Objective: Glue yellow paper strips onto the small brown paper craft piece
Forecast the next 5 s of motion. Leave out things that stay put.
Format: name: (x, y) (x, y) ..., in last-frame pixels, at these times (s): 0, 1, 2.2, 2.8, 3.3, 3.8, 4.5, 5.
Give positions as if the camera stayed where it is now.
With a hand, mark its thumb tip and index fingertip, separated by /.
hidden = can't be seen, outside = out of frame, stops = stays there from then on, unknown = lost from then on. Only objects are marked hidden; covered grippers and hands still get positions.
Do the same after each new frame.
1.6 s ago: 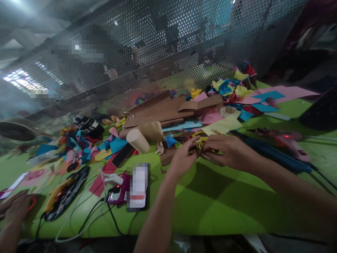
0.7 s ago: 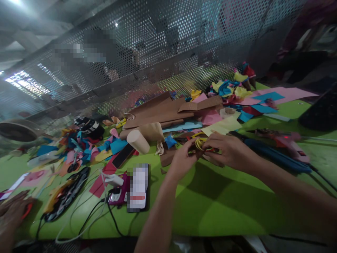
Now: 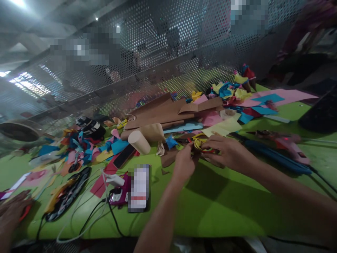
left hand: (198, 154)/(198, 143) (204, 152)/(202, 142) (204, 154)/(206, 143) (199, 155)/(206, 143) (206, 155)/(206, 141) (202, 154)/(207, 143) (203, 154)/(209, 145) (206, 152)/(211, 146)
right hand: (203, 151)/(200, 152) (206, 148)/(200, 148) (208, 150)/(203, 153) (207, 151)/(205, 155) (206, 151)/(205, 155) (206, 153)/(204, 155) (205, 154)/(204, 157) (206, 153)/(207, 157)

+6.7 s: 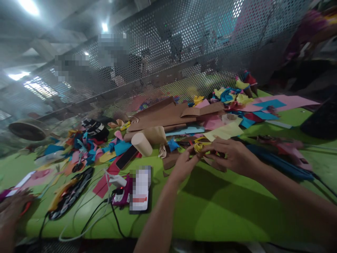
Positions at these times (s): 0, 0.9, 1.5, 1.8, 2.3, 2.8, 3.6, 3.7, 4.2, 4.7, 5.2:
yellow paper strip craft piece: (199, 148) (200, 148) (193, 147) (191, 147) (184, 143) (182, 141) (188, 151) (187, 152) (190, 153) (200, 153) (205, 155)
left hand: (205, 152)/(206, 146) (208, 161)/(205, 148) (202, 155)/(200, 147) (200, 154)/(198, 147) (194, 150)/(191, 144) (191, 149)/(187, 143) (195, 155)/(189, 145) (196, 155)/(189, 145) (199, 158)/(194, 146) (197, 164)/(203, 154) (198, 165)/(207, 156)
right hand: (209, 153)/(201, 153) (203, 155)/(200, 144) (208, 143)/(207, 142) (211, 139)/(212, 146) (213, 136)/(212, 140) (213, 140)/(219, 143) (218, 132)/(218, 142) (217, 134)/(216, 140) (214, 138)/(221, 145) (212, 145)/(206, 139) (212, 147)/(209, 147)

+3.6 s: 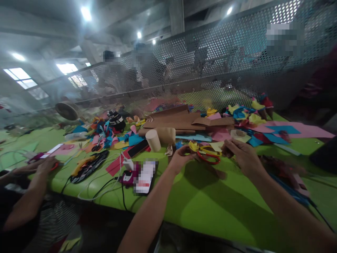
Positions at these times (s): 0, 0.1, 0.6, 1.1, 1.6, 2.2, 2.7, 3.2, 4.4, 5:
yellow paper strip craft piece: (193, 147) (193, 148) (195, 148) (203, 148) (206, 152) (207, 148) (198, 140) (194, 147) (190, 156) (190, 156)
small brown paper piece: (174, 160) (174, 160) (174, 160) (174, 160) (174, 160) (174, 160) (174, 160) (174, 160) (191, 167) (185, 166)
left hand: (199, 157)/(195, 148) (199, 157)/(195, 149) (201, 160)/(199, 150) (199, 165)/(206, 158) (200, 167)/(209, 161) (204, 162)/(206, 153) (199, 150)/(196, 151) (189, 154)/(189, 157) (188, 156)/(189, 155) (183, 149)/(181, 144)
right hand: (223, 141)/(222, 150) (221, 142)/(220, 148) (218, 145)/(224, 154) (215, 150)/(211, 145) (215, 152)/(212, 153) (218, 148)/(214, 145) (217, 146)/(213, 146) (211, 161)/(205, 160) (213, 151)/(225, 162) (213, 154)/(211, 153)

